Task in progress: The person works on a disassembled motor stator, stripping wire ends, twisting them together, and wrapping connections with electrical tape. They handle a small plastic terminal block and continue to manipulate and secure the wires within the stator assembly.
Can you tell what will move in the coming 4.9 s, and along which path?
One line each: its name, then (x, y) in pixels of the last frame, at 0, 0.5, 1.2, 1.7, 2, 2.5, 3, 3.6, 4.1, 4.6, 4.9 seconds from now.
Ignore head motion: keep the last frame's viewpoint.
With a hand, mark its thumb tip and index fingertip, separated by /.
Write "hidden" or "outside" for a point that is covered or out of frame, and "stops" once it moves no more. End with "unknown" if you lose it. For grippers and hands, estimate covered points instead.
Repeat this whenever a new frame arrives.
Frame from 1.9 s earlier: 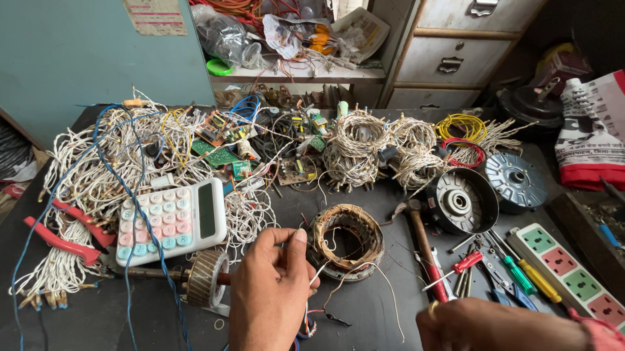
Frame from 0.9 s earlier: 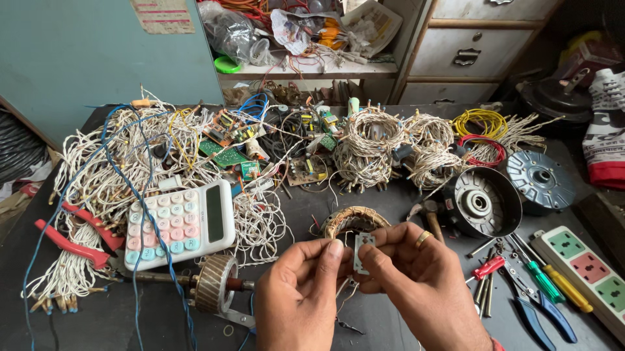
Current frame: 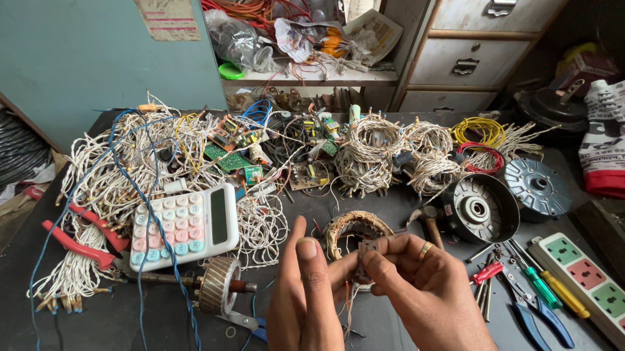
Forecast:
metal razor blade: (366, 259) (383, 264) (391, 242) (379, 262) (374, 266) (367, 271) (368, 268) (388, 270) (376, 258) (366, 260) (367, 260)
twisted white wire: (349, 310) (380, 311) (375, 339) stops
left hand: (300, 240)/(295, 225) (334, 238)/(340, 236) (366, 248)/(357, 249) (352, 256)/(357, 256) (348, 258)/(357, 262) (328, 245)/(355, 256) (294, 235)/(353, 259) (307, 237)/(338, 258) (308, 229)/(347, 253) (305, 224)/(352, 251) (312, 230)/(351, 252)
right hand: (372, 256)/(368, 255) (393, 259)/(390, 257) (402, 243)/(397, 240) (391, 261)/(385, 261) (379, 261)/(383, 257) (374, 266)/(376, 266) (376, 260)/(371, 259) (399, 265)/(397, 269) (385, 250)/(380, 254) (369, 253)/(369, 258) (373, 258)/(366, 259)

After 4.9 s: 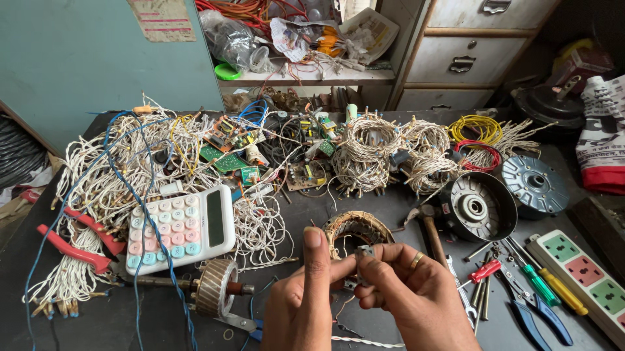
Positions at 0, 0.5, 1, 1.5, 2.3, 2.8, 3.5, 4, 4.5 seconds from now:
metal razor blade: (364, 262) (390, 242) (374, 256) hidden hidden (391, 248) (369, 251) (367, 252) (370, 244)
left hand: (308, 233)/(348, 254) (284, 228)/(338, 249) (309, 237)/(346, 258) (290, 235)/(342, 258) (289, 233)/(342, 252) (300, 235)/(351, 256) (309, 231)/(351, 257) (329, 240)/(353, 263) (314, 244)/(350, 256)
right hand: (370, 261)/(364, 261) (406, 235)/(395, 231) (386, 257)/(378, 254) outside/(380, 334) (405, 337)/(396, 304) (400, 260)/(398, 249) (373, 252)/(373, 259) (375, 259)/(371, 260) (380, 257)/(375, 254)

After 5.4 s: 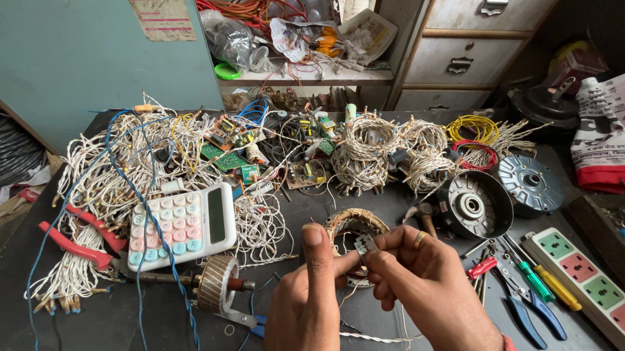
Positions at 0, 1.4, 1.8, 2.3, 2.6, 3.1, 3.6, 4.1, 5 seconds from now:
metal razor blade: (365, 247) (404, 222) (394, 234) (384, 238) (370, 244) (365, 247) (359, 257) (354, 263) (377, 248)
left hand: (307, 228)/(351, 258) (369, 262)/(354, 240) (369, 262)/(351, 246) (356, 252)/(351, 241) (349, 253)/(349, 239) (344, 243)/(341, 240) (336, 237)/(347, 249) (334, 240)/(344, 244) (339, 247)/(339, 236)
right hand: (371, 250)/(372, 256) (413, 227)/(409, 227) (397, 233)/(397, 240) (391, 246)/(389, 248) (375, 247)/(377, 246) (374, 252)/(375, 252) (369, 260)/(367, 256) (362, 256)/(362, 260) (374, 256)/(375, 230)

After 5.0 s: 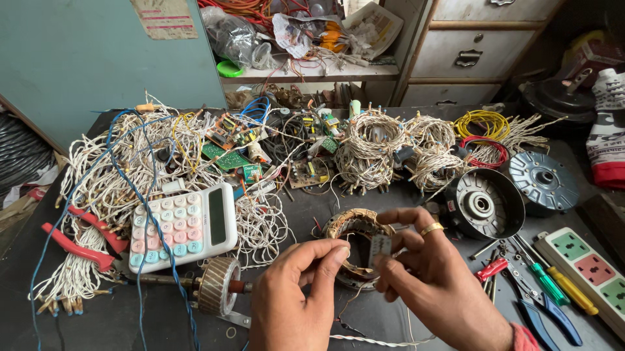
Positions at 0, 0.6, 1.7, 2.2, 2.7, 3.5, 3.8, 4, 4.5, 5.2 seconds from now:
metal razor blade: (380, 251) hidden (396, 239) (377, 249) (363, 255) (366, 249) (369, 241) (418, 210) (397, 215) (409, 213)
left hand: (339, 251)/(340, 239) (346, 246)/(348, 251) (349, 260)/(350, 258) (348, 260)/(352, 255) (348, 256)/(351, 255) (349, 256)/(354, 252) (346, 255)/(356, 247) (332, 254)/(334, 239) (346, 237)/(384, 263) (361, 233)/(387, 255)
right hand: (377, 259)/(377, 233) (374, 270)/(368, 251) (391, 253)/(396, 208) (382, 252)/(384, 242) (366, 255)/(366, 249) (372, 252)/(364, 249) (382, 245)/(372, 241) (431, 213)/(419, 209) (414, 233)/(410, 215) (430, 228)/(424, 208)

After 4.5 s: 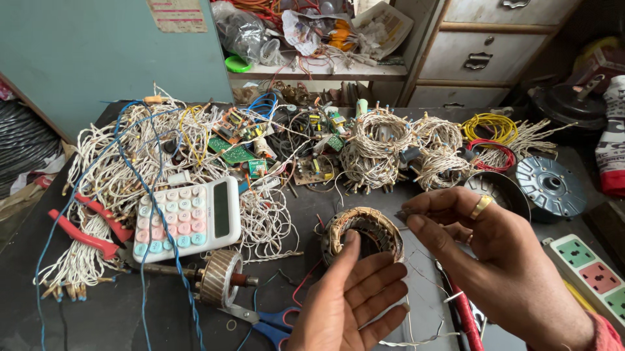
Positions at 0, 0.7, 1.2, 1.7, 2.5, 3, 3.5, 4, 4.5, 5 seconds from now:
metal razor blade: (403, 214) (415, 213) (408, 232) (382, 256) (378, 267) (381, 264) (385, 261) (388, 258) (375, 248) (372, 249)
left hand: (351, 235)/(388, 263) (366, 232)/(392, 254) (392, 264)/(398, 258) (389, 284)/(390, 267) (389, 302)/(389, 277) (390, 305)/(389, 272) (394, 311)/(394, 276) (394, 316)/(386, 280) (375, 300)/(370, 262) (376, 295)/(379, 261)
right hand: (420, 234)/(416, 215) (436, 229)/(431, 208) (429, 246)/(416, 230) (401, 267)/(384, 249) (390, 276)/(377, 262) (393, 278)/(381, 264) (391, 285)/(383, 275) (404, 274)/(395, 262) (389, 264)/(376, 248) (389, 265)/(375, 248)

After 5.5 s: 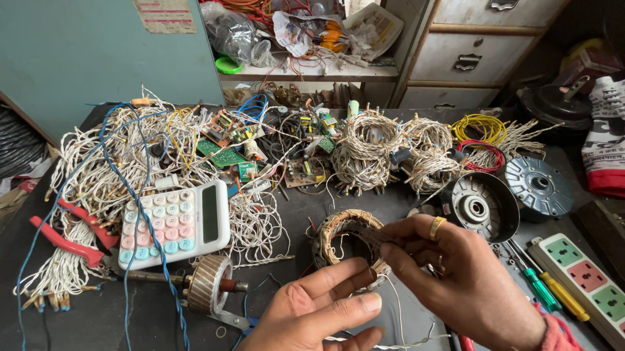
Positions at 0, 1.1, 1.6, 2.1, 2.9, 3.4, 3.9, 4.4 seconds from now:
metal razor blade: (372, 238) (363, 256) (362, 253) (392, 245) (361, 259) (359, 258) (374, 236) (400, 235)
left hand: (367, 300)/(375, 266) (239, 224)/(369, 266) (227, 225)/(363, 272) (257, 227)/(349, 276) (254, 227)/(349, 275) (252, 230)/(350, 268) (210, 227)/(332, 247) (295, 234)/(346, 256)
right hand: (386, 258)/(378, 240) (370, 270)/(368, 258) (375, 263)/(372, 254) (406, 250)/(403, 248) (362, 265)/(365, 262) (363, 261)/(364, 265) (389, 250)/(383, 245) (409, 247)/(410, 225)

